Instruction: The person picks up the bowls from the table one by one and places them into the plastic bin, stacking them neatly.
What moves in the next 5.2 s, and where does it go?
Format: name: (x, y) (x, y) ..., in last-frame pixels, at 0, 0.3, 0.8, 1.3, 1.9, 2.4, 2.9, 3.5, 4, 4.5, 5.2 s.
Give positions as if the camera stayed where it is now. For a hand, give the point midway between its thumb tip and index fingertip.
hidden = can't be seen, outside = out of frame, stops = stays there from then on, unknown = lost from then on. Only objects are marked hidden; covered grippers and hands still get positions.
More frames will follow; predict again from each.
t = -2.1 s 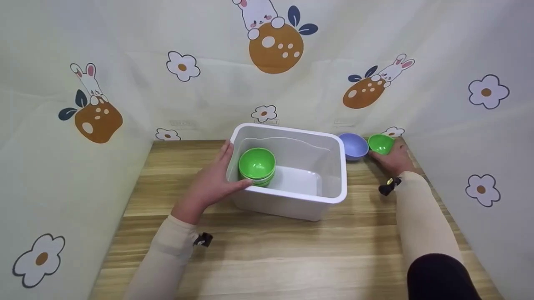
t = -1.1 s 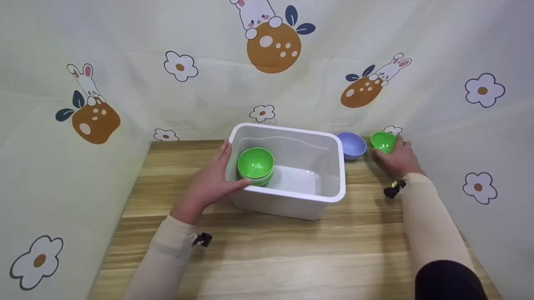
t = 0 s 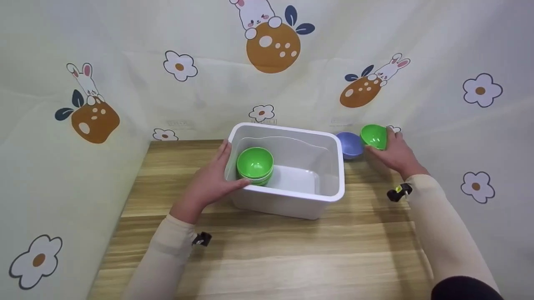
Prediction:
green plastic bowl: (374, 137) (369, 133) (360, 129) (355, 125) (349, 123) (339, 125) (329, 128) (315, 132) (304, 135) (292, 137) (279, 138)
right hand: (373, 139) (368, 135) (359, 131) (353, 127) (347, 125) (337, 127) (326, 130) (312, 135) (301, 137) (288, 139) (276, 139)

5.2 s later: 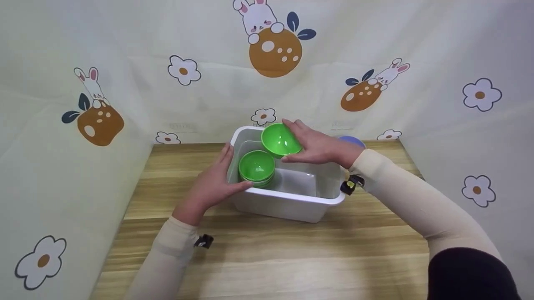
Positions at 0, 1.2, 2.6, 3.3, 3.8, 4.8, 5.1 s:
green plastic bowl: (281, 141) (263, 147) (255, 159) (255, 164) stops
right hand: (278, 142) (261, 148) (253, 161) (252, 165) (253, 166) (269, 148) (287, 145)

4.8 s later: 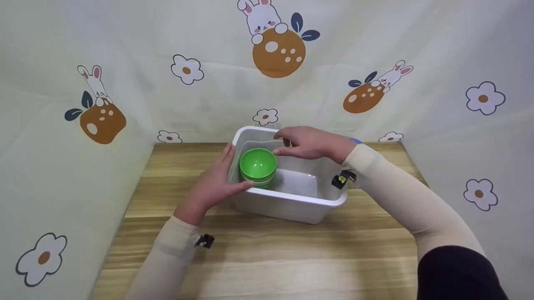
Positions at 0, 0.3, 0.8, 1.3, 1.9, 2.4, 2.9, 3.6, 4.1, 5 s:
right hand: (271, 149) (289, 145) (326, 145) (347, 149) (359, 152) (357, 151) (352, 149) (350, 151) (349, 151) (356, 148)

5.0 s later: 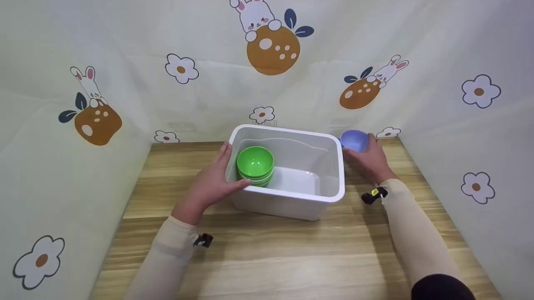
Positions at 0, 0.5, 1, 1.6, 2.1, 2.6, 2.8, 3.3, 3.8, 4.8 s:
blue plastic bowl: (355, 142) (358, 136) (356, 130) (356, 123) (347, 122) (335, 126) (329, 129) (314, 132) (303, 135) (280, 136)
right hand: (353, 144) (356, 138) (355, 131) (354, 124) (344, 124) (335, 126) (328, 129) (312, 133) (301, 137) (278, 138)

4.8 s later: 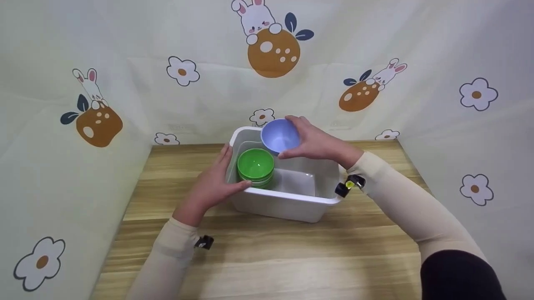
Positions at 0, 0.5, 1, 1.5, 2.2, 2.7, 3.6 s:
blue plastic bowl: (280, 137) (271, 139) (266, 139) (260, 142) (257, 152) (254, 157) (253, 160)
right hand: (278, 140) (270, 142) (264, 141) (258, 143) (253, 155) (252, 160) (251, 161)

